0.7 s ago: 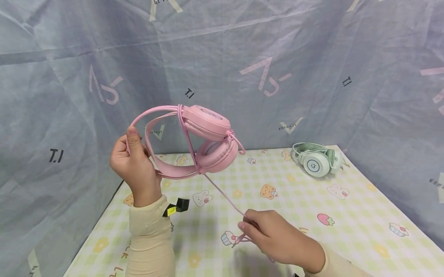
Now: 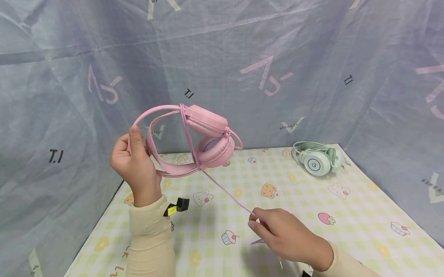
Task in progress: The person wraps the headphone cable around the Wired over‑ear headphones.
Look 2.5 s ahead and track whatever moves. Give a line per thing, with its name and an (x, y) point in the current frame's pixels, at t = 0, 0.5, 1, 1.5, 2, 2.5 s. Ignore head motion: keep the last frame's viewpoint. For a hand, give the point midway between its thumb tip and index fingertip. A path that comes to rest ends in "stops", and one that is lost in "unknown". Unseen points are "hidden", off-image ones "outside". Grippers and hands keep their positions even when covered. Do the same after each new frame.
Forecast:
pink wired over-ear headphones: (191, 141) (210, 146) (220, 153) (227, 160) (233, 168) (236, 174)
left hand: (141, 134) (167, 136) (180, 136) (193, 138) (204, 142) (210, 145)
right hand: (252, 229) (253, 247) (260, 223) (257, 197) (262, 176) (269, 161)

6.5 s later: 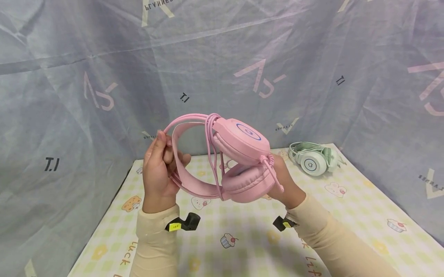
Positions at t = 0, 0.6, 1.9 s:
pink wired over-ear headphones: (221, 157) (191, 141) (160, 134)
left hand: (164, 139) (133, 141) (104, 147)
right hand: (252, 165) (251, 176) unknown

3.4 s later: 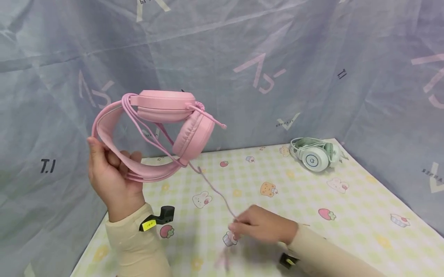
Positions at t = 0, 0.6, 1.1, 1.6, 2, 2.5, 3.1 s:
pink wired over-ear headphones: (155, 132) (193, 137) (194, 138) (178, 137) (170, 138) (188, 145) (206, 151)
left hand: (99, 147) (132, 140) (133, 141) (123, 142) (117, 142) (141, 138) (168, 138)
right hand: (236, 230) (274, 188) (193, 179) (235, 234) (250, 261) (257, 255) (262, 202)

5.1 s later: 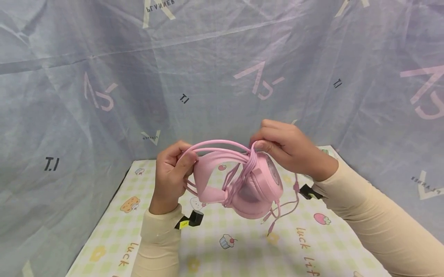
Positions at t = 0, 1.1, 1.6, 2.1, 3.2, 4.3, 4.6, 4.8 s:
pink wired over-ear headphones: (239, 179) (246, 181) (240, 170) (230, 156) (213, 148) (215, 154) (221, 158) (224, 165)
left hand: (197, 156) (184, 157) (177, 150) (168, 144) (162, 142) (176, 141) (184, 142) (194, 144)
right hand: (254, 149) (244, 158) unknown

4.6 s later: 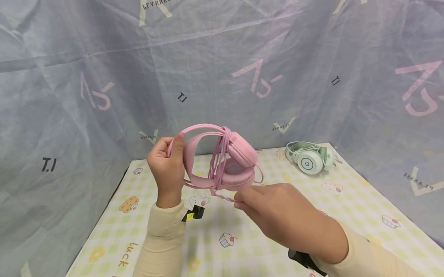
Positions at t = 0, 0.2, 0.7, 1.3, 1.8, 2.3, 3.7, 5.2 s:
pink wired over-ear headphones: (220, 158) (224, 164) (232, 177) (240, 189) (238, 185) (234, 188) (255, 182) (273, 167)
left hand: (183, 141) (193, 143) (207, 151) (211, 163) (207, 164) (199, 163) (223, 154) (226, 157)
right hand: (238, 207) (240, 198) (251, 186) (267, 177) (263, 170) (247, 168) (274, 167) (290, 155)

